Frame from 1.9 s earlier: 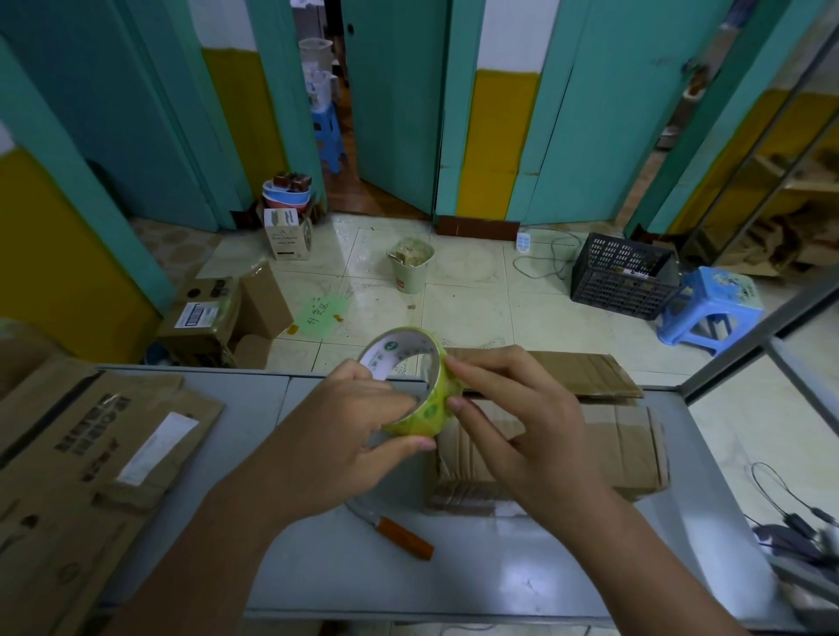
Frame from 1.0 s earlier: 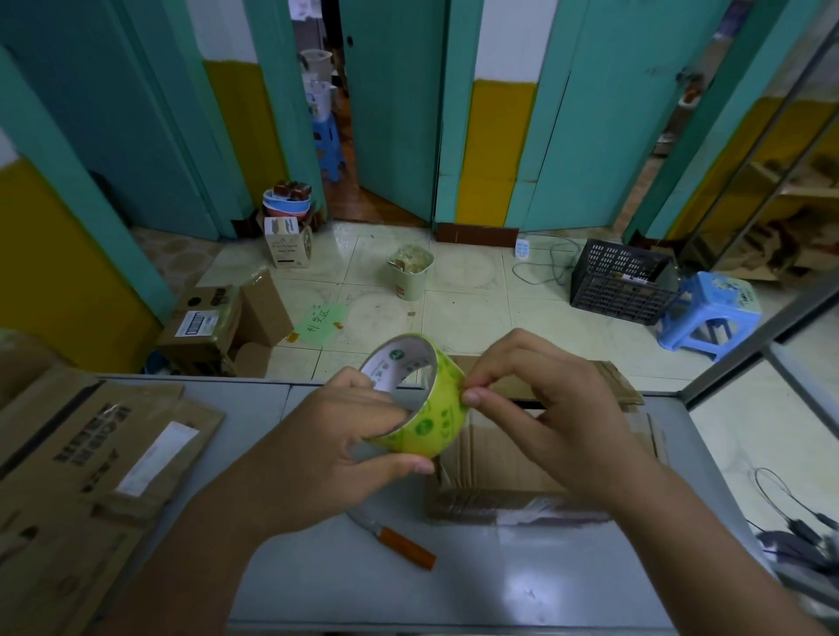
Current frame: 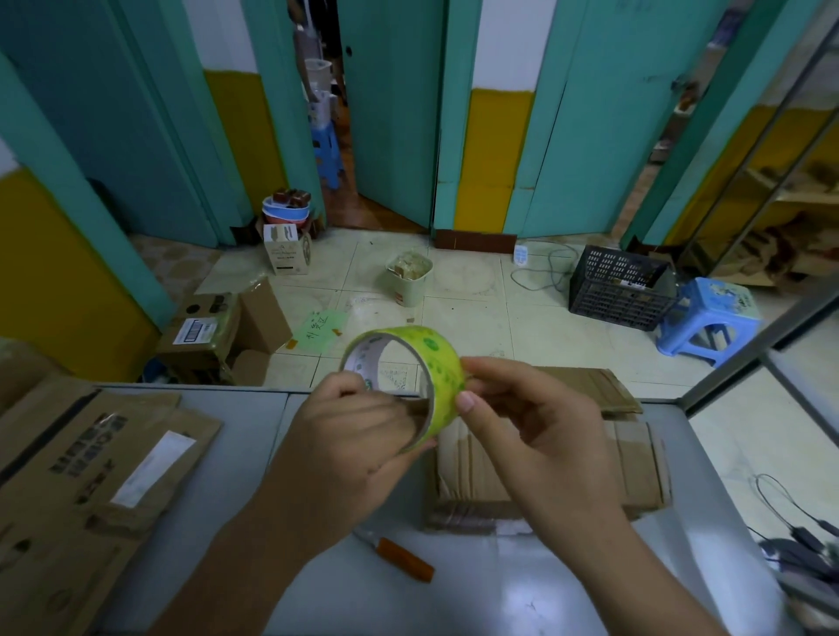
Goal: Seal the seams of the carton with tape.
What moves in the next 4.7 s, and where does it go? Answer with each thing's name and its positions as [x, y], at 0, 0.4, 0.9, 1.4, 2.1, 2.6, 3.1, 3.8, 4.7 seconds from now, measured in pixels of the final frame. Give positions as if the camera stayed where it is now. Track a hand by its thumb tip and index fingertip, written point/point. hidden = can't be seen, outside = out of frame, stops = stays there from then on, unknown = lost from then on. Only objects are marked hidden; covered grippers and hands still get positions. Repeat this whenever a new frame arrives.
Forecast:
yellow-green tape roll: [404, 378] [412, 388] [401, 393] [393, 369] [395, 367] [419, 411] [416, 421] [413, 434] [416, 486]
left hand: [426, 423]/[406, 440] [436, 436]/[434, 430] [431, 447]/[428, 433] [432, 422]/[442, 389] [439, 408]/[435, 408] [451, 433]/[453, 465] [473, 498]/[441, 467] [456, 502]/[433, 466] [399, 347]/[413, 425]
right hand: [463, 404]/[462, 370] [467, 400]/[460, 375] [471, 404]/[458, 399] [454, 391]/[452, 358] [438, 396]/[448, 360] [456, 400]/[453, 377] [455, 428]/[446, 394] [447, 433]/[419, 378] [457, 431]/[431, 427]

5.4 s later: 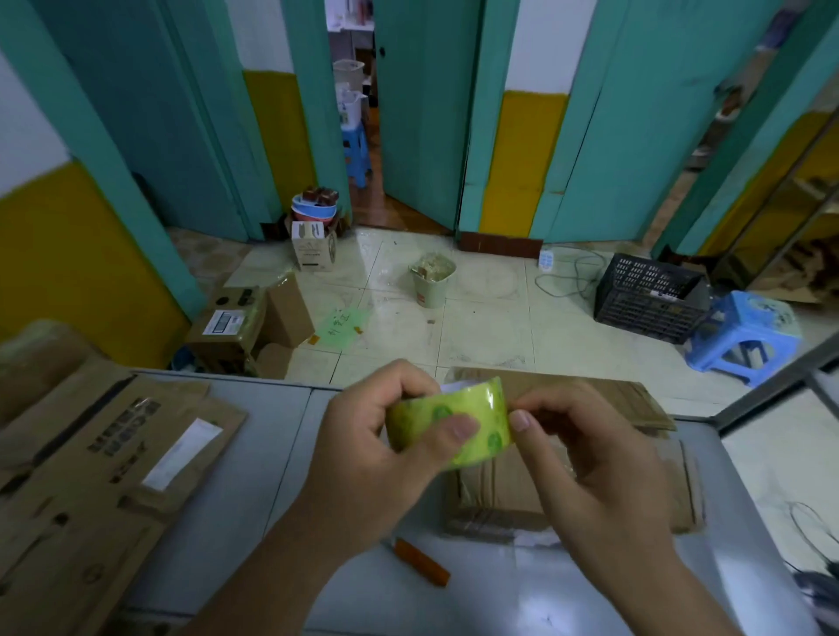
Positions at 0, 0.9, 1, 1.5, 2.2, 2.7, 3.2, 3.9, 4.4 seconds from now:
yellow-green tape roll: [450, 422] [451, 429] [451, 429] [446, 420] [455, 445] [453, 484] [454, 491] [452, 472] [450, 455]
left hand: [474, 418]/[444, 429] [505, 474]/[450, 481] [505, 479]/[445, 484] [502, 466]/[444, 477] [505, 492]/[464, 498] [501, 544]/[458, 532] [490, 544]/[454, 539] [492, 491]/[458, 506] [482, 462]/[470, 484]
right hand: [514, 411]/[514, 415] [511, 425]/[501, 427] [509, 414]/[498, 415] [504, 429]/[492, 430] [498, 429]/[477, 411] [488, 464]/[487, 455] [483, 465]/[485, 458] [491, 438]/[498, 450] [493, 411]/[503, 380]

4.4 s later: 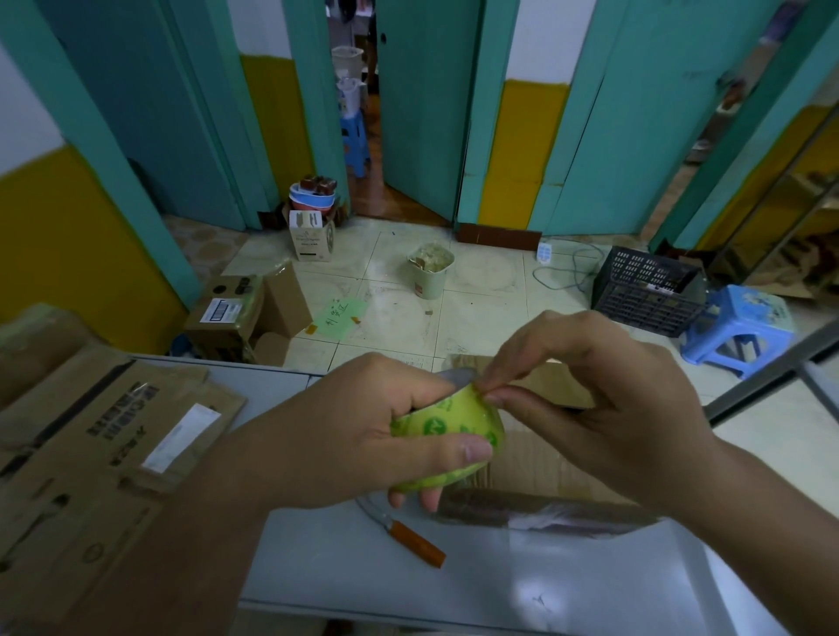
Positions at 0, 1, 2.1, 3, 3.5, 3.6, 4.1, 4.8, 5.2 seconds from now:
yellow-green tape roll: [447, 430] [443, 438] [413, 439] [408, 421] [399, 415] [406, 411] [364, 411] [414, 415] [420, 412]
left hand: [478, 437]/[466, 458] [469, 458]/[458, 457] [460, 419]/[417, 443] [431, 406]/[413, 428] [416, 389]/[377, 419] [408, 384]/[387, 418] [395, 386]/[341, 393] [467, 395]/[484, 389] [467, 399]/[490, 397]
right hand: [490, 389]/[500, 357] [492, 412]/[504, 364] [540, 389]/[551, 360] [559, 396]/[547, 395] [611, 379]/[603, 377] [615, 387]/[605, 388] [728, 377]/[719, 373] [754, 401]/[744, 398] [738, 394]/[736, 389]

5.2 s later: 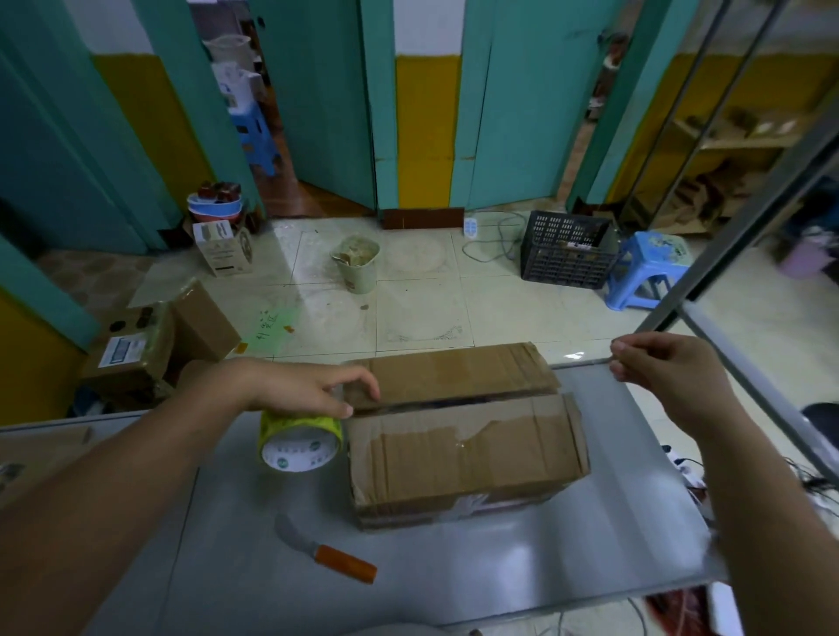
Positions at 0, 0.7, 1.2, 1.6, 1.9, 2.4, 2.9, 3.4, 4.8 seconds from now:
yellow-green tape roll: [302, 437] [301, 425] [281, 410] [276, 416] [279, 415] [287, 417] [287, 420] [290, 445] [296, 456]
left hand: [354, 411]/[379, 403] [362, 427]/[388, 431] [336, 408]/[365, 419] [325, 410]/[359, 420] [330, 413]/[363, 419] [337, 414]/[375, 426] [334, 414]/[369, 426] [335, 410]/[299, 430] [333, 435]/[300, 447]
right hand: [615, 350]/[614, 345] [632, 362]/[632, 362] [590, 374]/[590, 373] [573, 388]/[571, 389] [557, 394]/[554, 392] [543, 419]/[533, 422] [472, 365]/[465, 344] [437, 402]/[436, 360] [435, 405]/[434, 360]

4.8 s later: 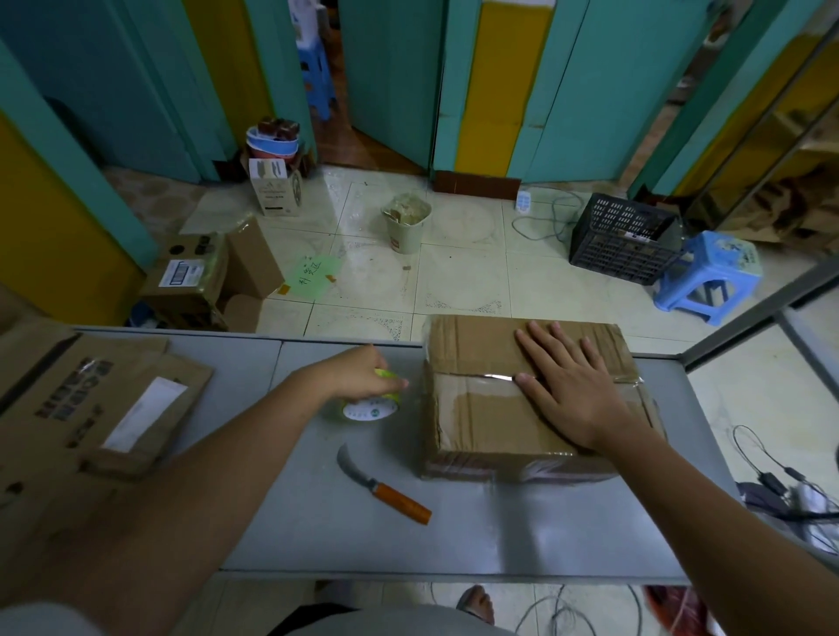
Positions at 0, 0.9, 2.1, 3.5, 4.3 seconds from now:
yellow-green tape roll: [371, 397] [415, 437] [379, 431] hidden [381, 432]
brown cardboard carton: [535, 397] [543, 391] [552, 392] stops
curved knife with orange handle: [383, 492] [383, 492] [490, 525] [446, 442] [441, 521]
left hand: [408, 384]/[376, 390] [444, 407]/[423, 429] [407, 409]/[450, 342] [408, 405]/[452, 340] [403, 409]/[453, 343]
right hand: [522, 371]/[523, 327] [544, 364]/[529, 324] [500, 559]/[498, 566] [451, 456]/[456, 485] [451, 541]/[451, 517]

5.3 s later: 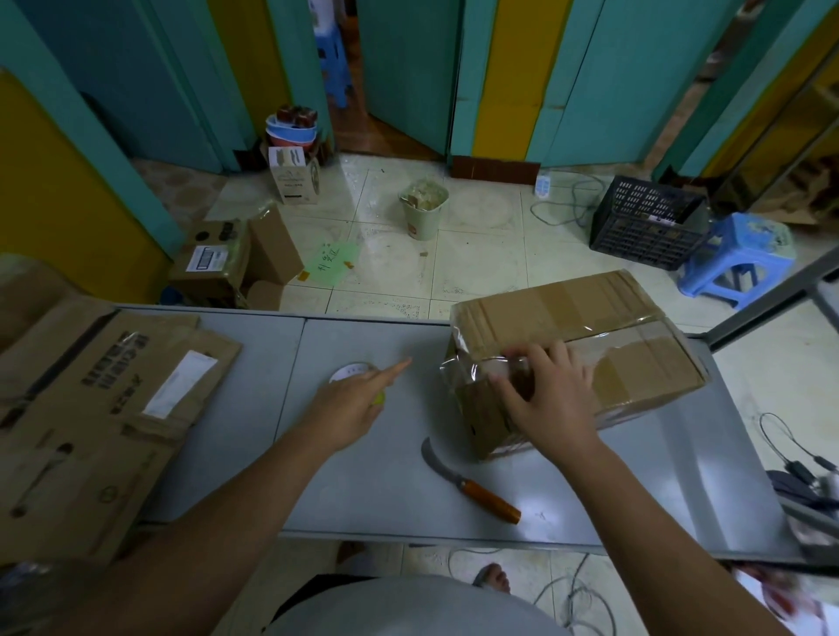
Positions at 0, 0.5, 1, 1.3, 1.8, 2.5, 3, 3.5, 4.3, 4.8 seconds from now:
yellow-green tape roll: [357, 386] [362, 397] [372, 416] [372, 416] [372, 416] [372, 416] [372, 416] [348, 404] [481, 367] [494, 409]
brown cardboard carton: [570, 361] [575, 361] [579, 363] [580, 365] [573, 362] [514, 330] [504, 331] stops
left hand: [381, 402]/[406, 355] [395, 390]/[399, 373] [479, 353]/[482, 375] [459, 336]/[458, 370] [478, 314]/[476, 289] [450, 366]/[440, 334] [402, 347]/[409, 350] [359, 424]/[353, 426] [455, 403]/[433, 407] [468, 389]/[439, 415]
right hand: [494, 373]/[508, 360] [496, 373]/[508, 359] [496, 376]/[509, 362] [493, 379]/[509, 363] [488, 403]/[500, 359] [540, 398]/[533, 356] [523, 397]/[516, 359] [513, 390]/[509, 357] [483, 366]/[479, 358] [547, 358]/[530, 358]

